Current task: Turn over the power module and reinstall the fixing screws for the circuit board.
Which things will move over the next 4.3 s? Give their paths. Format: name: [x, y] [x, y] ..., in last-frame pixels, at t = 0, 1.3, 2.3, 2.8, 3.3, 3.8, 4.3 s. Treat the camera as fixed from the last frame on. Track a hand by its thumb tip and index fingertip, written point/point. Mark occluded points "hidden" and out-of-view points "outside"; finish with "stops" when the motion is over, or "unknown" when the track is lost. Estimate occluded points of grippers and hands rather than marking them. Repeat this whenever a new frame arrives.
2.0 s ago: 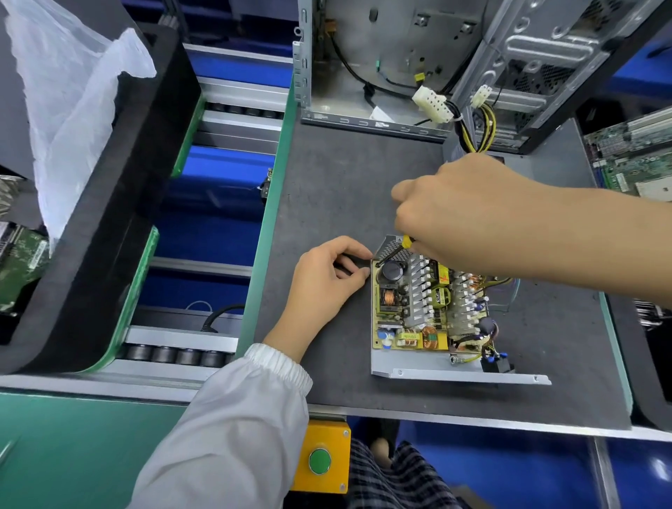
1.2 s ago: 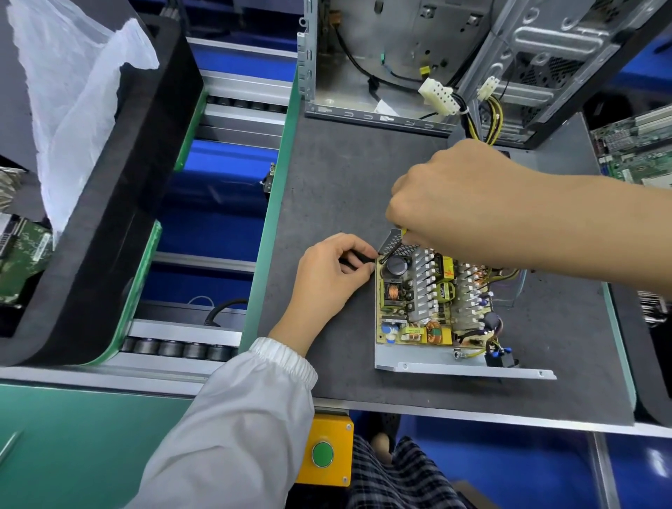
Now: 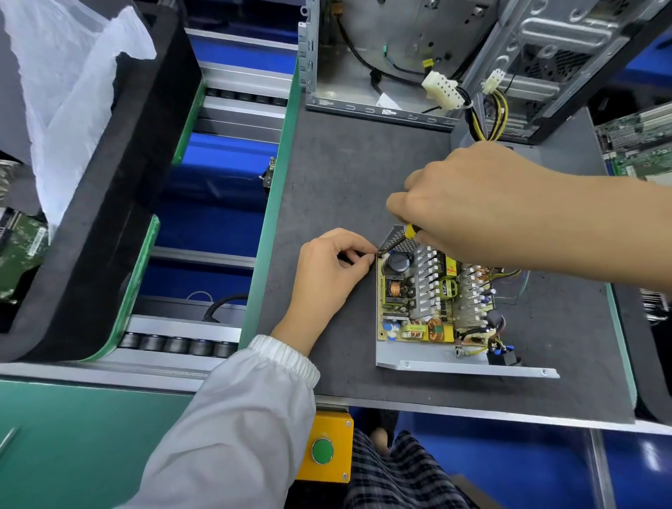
left hand: [364, 257]/[373, 253] [368, 258]/[374, 255] [367, 258]/[373, 254] [366, 258]/[373, 256] [370, 250]/[390, 231] [363, 243]/[377, 226] [357, 246]/[374, 238]

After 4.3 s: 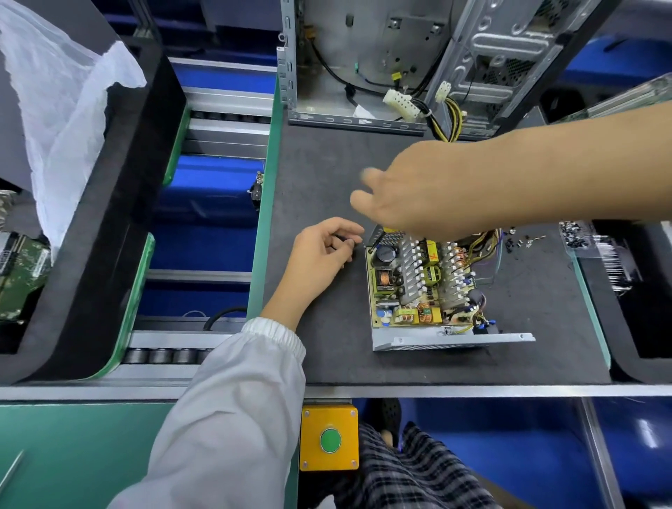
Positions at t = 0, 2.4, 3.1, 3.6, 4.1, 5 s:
yellow and black screwdriver: [387, 230] hidden hidden [643, 174] outside outside
left hand: [346, 243]/[361, 234] [394, 221]/[394, 224] [391, 229]/[393, 212] [554, 183]/[538, 205] [502, 245]/[502, 235] [493, 174]/[501, 160]

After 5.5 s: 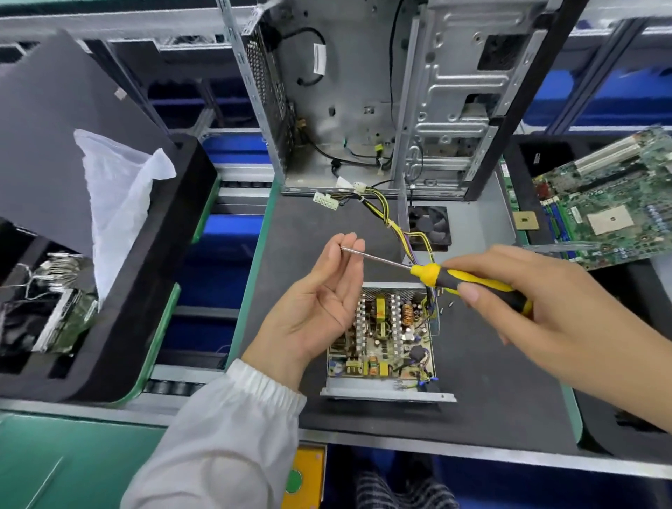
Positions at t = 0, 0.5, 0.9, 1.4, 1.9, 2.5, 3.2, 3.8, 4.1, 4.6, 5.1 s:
yellow and black screwdriver: [441, 277] [429, 277] [428, 282] [435, 295] [439, 308] [416, 301] [418, 294] [388, 313] [361, 314] [326, 370] [327, 362]
small screw: [340, 247] [332, 248] [327, 246] [328, 250] [338, 271] [303, 271] [306, 267] [306, 280] [297, 299] [281, 398] [296, 384]
left hand: [344, 250]/[354, 237] [332, 247]/[342, 234] [341, 251]/[342, 234] [336, 259]/[344, 245] [339, 271]/[339, 264] [299, 266]/[309, 261] [307, 266]/[319, 260] [299, 279]/[310, 273] [289, 296]/[305, 291] [315, 349]/[316, 348] [322, 370]/[317, 366]
right hand: [454, 283]/[426, 276] [447, 289]/[417, 275] [447, 294]/[415, 282] [453, 310]/[422, 292] [459, 323]/[425, 311] [442, 313]/[400, 294] [448, 306]/[408, 285] [388, 325]/[392, 311] [362, 323]/[371, 319] [315, 379]/[323, 371] [321, 363]/[328, 354]

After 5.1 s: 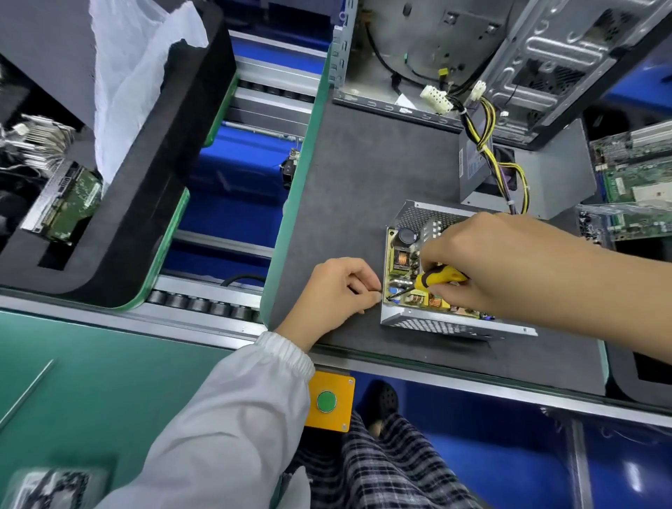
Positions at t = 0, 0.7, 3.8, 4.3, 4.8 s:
yellow and black screwdriver: [429, 279] [415, 281] hidden hidden [516, 258]
small screw: hidden hidden [530, 243] [555, 234] [550, 189]
left hand: [377, 297]/[376, 291] [379, 299]/[388, 290] [528, 237]/[528, 231] [545, 224]/[548, 225] [553, 193]/[542, 189]
right hand: [425, 279]/[429, 271] [424, 266]/[435, 258] unknown

